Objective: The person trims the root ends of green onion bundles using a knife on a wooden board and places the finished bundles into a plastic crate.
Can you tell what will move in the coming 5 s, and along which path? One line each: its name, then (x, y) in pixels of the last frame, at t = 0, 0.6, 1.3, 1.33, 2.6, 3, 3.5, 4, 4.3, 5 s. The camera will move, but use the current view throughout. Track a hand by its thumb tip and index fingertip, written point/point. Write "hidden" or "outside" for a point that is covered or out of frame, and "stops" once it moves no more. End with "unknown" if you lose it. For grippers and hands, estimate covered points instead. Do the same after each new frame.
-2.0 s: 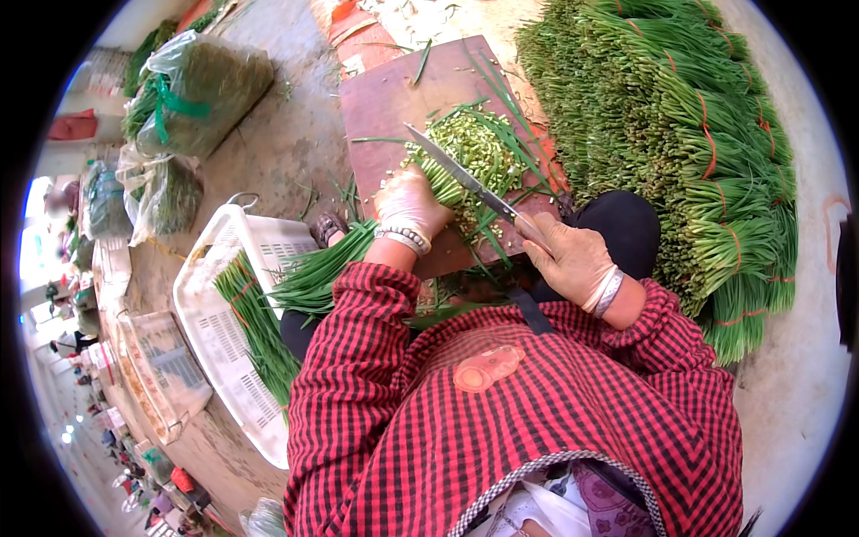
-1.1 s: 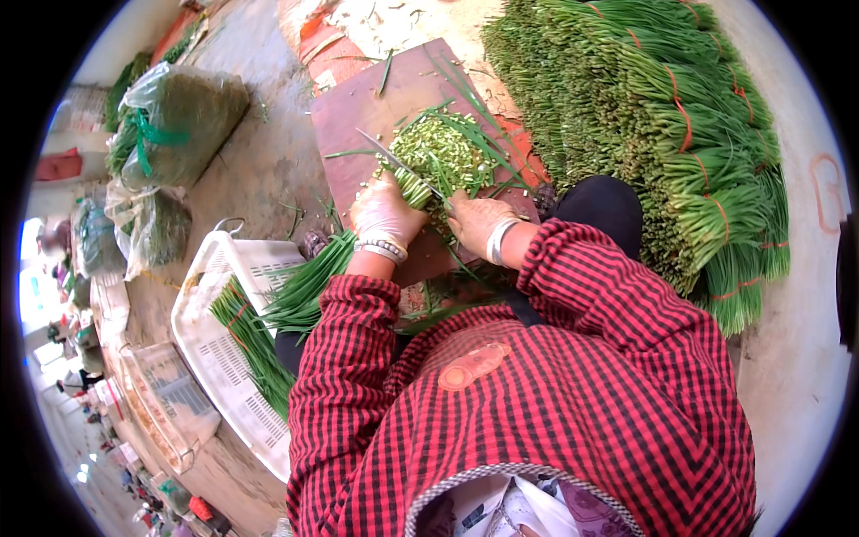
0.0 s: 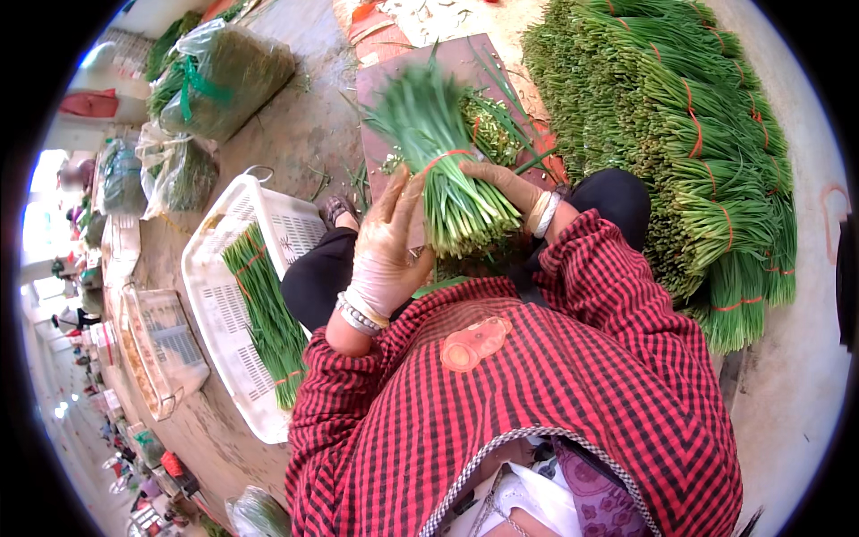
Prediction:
green onion bundle with red tie: (440, 154) (377, 213) (326, 228) (323, 232) (374, 236) (335, 240) (331, 237) (329, 238) (321, 242) (309, 242)
left hand: (422, 241)/(421, 181) (327, 209)/(374, 180) (285, 226)/(306, 195) (280, 232)/(301, 201) (334, 220)/(358, 198) (308, 229)/(325, 203) (292, 237)/(304, 215) (290, 244)/(306, 215) (276, 244)/(291, 216) (266, 248)/(277, 224)
right hand: (460, 164)/(443, 177) (432, 225)/(442, 213) (481, 276)/(490, 282) (493, 276)/(503, 280) (449, 153)/(455, 144) (420, 279)/(404, 272) (490, 232)/(487, 222) (417, 278)/(420, 269) (483, 240)/(483, 232) (501, 245)/(514, 242)

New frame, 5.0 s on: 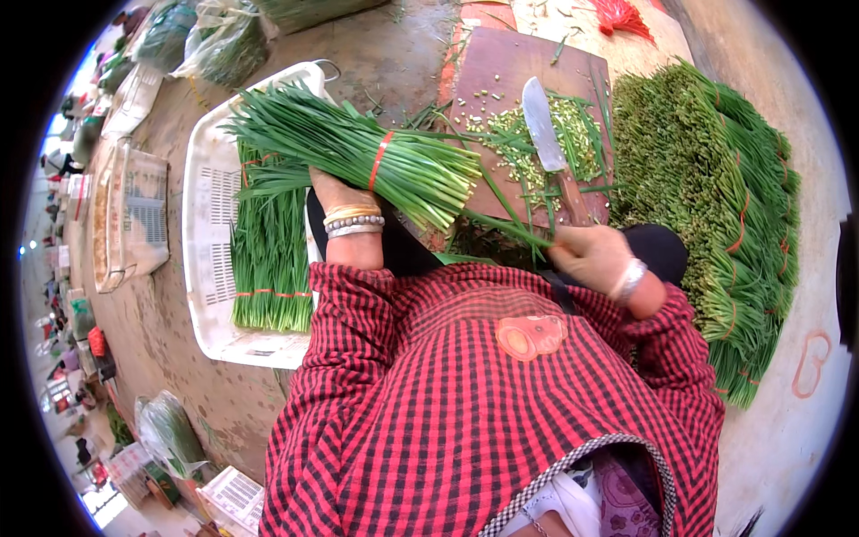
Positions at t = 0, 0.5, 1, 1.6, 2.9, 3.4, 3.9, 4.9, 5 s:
green onion bundle with red tie: (362, 153) (447, 105) (473, 129) (498, 157) (505, 147) (462, 143) (437, 133) (424, 124) (435, 127)
left hand: (314, 137)/(339, 118) (447, 122)/(436, 106) (442, 109)/(453, 109) (457, 142)/(489, 145) (454, 120)/(470, 129) (458, 155)/(478, 140) (460, 158)/(476, 150) (458, 151)/(472, 142) (469, 156)/(477, 144)
right hand: (557, 246)/(566, 249) (450, 116)/(486, 71) (575, 129)/(577, 111) (538, 202)/(494, 186) (520, 173)/(500, 161) (542, 201)/(536, 172) (563, 237)/(563, 228) (520, 210)/(532, 208) (520, 198)/(530, 195)

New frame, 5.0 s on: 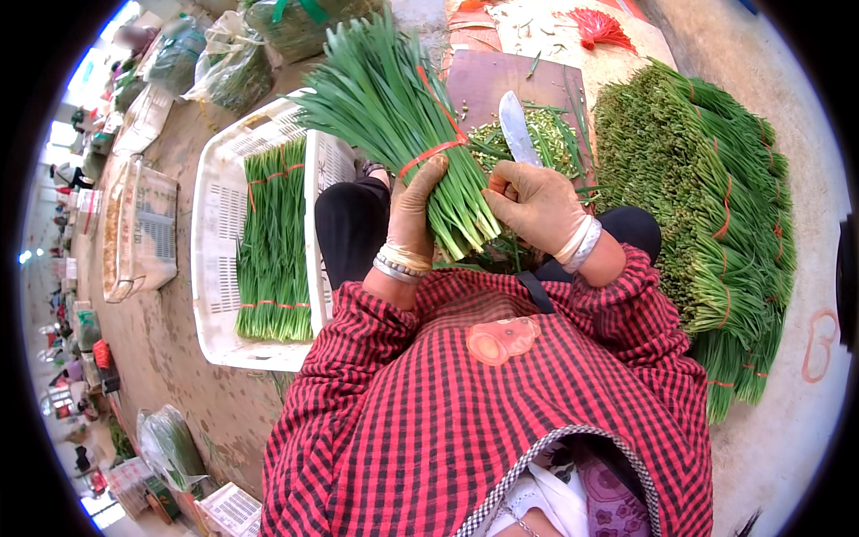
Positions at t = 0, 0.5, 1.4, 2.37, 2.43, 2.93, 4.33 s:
green onion bundle with red tie: (409, 138) (414, 138) (335, 122) (245, 170) (242, 166) (248, 95) (231, 238)
left hand: (439, 160)/(449, 152) (447, 163)/(453, 154) (360, 141)/(378, 128) (278, 167)/(282, 156) (282, 165)/(282, 155) (271, 180)/(275, 175) (245, 179)/(229, 182)
right hand: (488, 196)/(499, 194) (489, 204)/(500, 202) (453, 223)/(449, 198) (388, 195)/(407, 153) (364, 176)/(391, 124) (293, 89)/(308, 74) (264, 183)/(251, 179)

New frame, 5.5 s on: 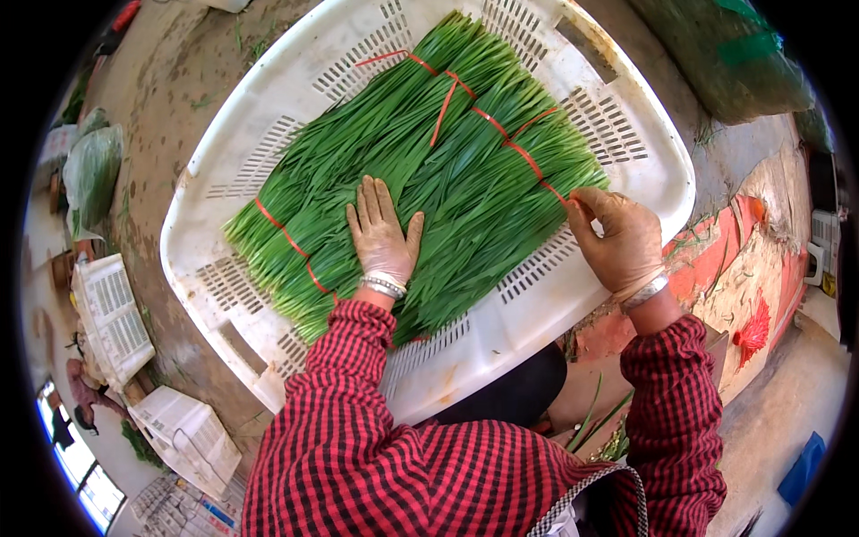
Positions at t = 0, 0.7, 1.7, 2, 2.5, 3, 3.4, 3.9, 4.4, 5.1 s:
knife with wooden handle: (652, 476) (652, 476) (652, 476) (652, 476) (652, 476) (651, 451) (656, 485) (646, 503) (654, 467) (647, 531)
green onion bundle with red tie: hidden hidden (580, 526) outside (633, 439) (624, 424) (624, 417) (619, 395) (618, 398) (649, 488)
left hand: (417, 206)/(376, 174) (513, 257)/(502, 214) (603, 482)/(623, 483) (603, 452)/(622, 443) (596, 482)/(610, 478) (599, 450)/(658, 424) (623, 433)/(661, 413) (620, 427)/(652, 398) (615, 424)/(642, 409) (602, 508)/(644, 523)
right hand: (577, 206)/(581, 205) (657, 494)/(669, 485) (585, 528)/(564, 527) outside (612, 444)/(653, 438) (596, 449)/(607, 444) (619, 468)/(622, 460) (604, 491)/(611, 484) (608, 456)/(612, 450) (647, 486)/(634, 468)

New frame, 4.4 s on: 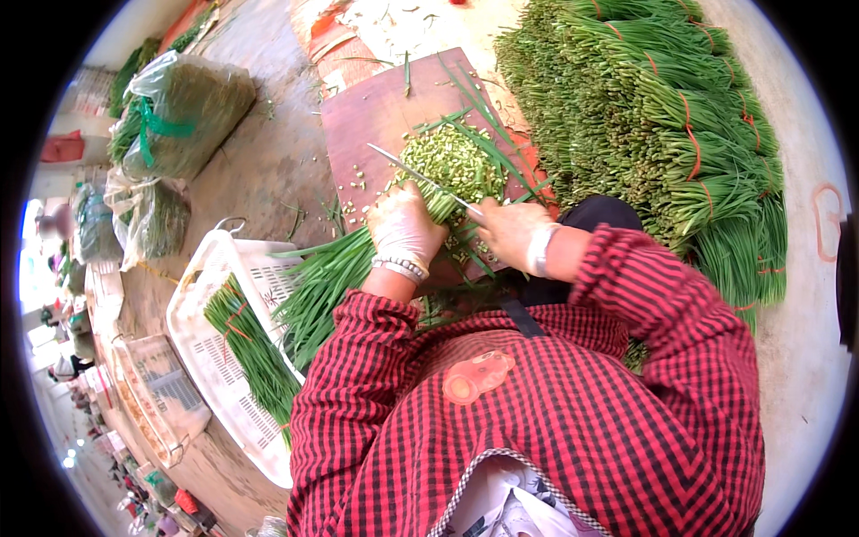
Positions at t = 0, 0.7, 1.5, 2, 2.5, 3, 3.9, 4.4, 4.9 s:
knife with wooden handle: (436, 185) (469, 258) stops
green onion bundle with red tie: (356, 255) (406, 221) (373, 250) (327, 265) (397, 234) (415, 200) (406, 235) (395, 237) (388, 223)
left hand: (438, 224)/(411, 195) (446, 298)/(450, 228) (326, 253)/(358, 223) (287, 275)/(312, 245) (349, 243)/(359, 224) (360, 212)/(365, 194) (347, 217)/(364, 207) (323, 230)/(347, 215) (299, 213)/(328, 185)
right hand: (488, 228)/(496, 214) (463, 192)/(447, 215) (443, 308)/(436, 274) (471, 279)/(465, 217) (456, 187)/(458, 165) (437, 265)/(435, 213) (464, 192)/(463, 178) (508, 186)/(499, 169) (422, 285)/(408, 248)

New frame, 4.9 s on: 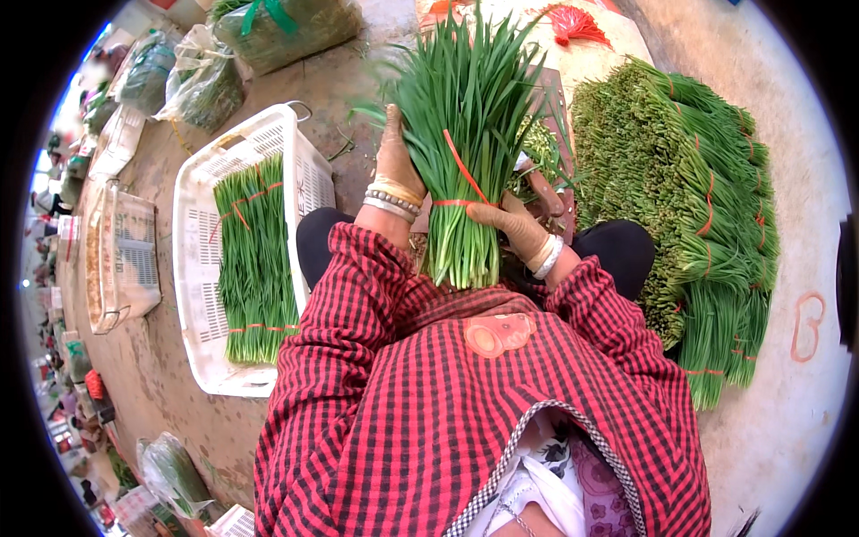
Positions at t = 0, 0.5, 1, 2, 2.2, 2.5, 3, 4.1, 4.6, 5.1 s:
green onion bundle with red tie: (464, 154) (472, 149) (464, 162) (480, 171) (437, 170) (428, 171) (411, 172) (315, 184) (312, 192) (318, 196)
left hand: (397, 109)/(428, 106) (481, 206)/(463, 157) (482, 210)/(462, 171) (491, 223)/(486, 193) (429, 173)/(463, 174) (406, 172)/(442, 168) (386, 174)/(429, 164) (287, 200)/(340, 166) (278, 211)/(329, 161) (283, 219)/(333, 162)
right hand: (474, 210)/(464, 187) (492, 228)/(479, 191) (483, 231)/(490, 217) (578, 40)/(579, 38) (557, 107)/(546, 115) (468, 205)/(443, 197) (474, 207)/(469, 198) (481, 232)/(473, 217) (438, 249)/(430, 235) (422, 258)/(420, 248)

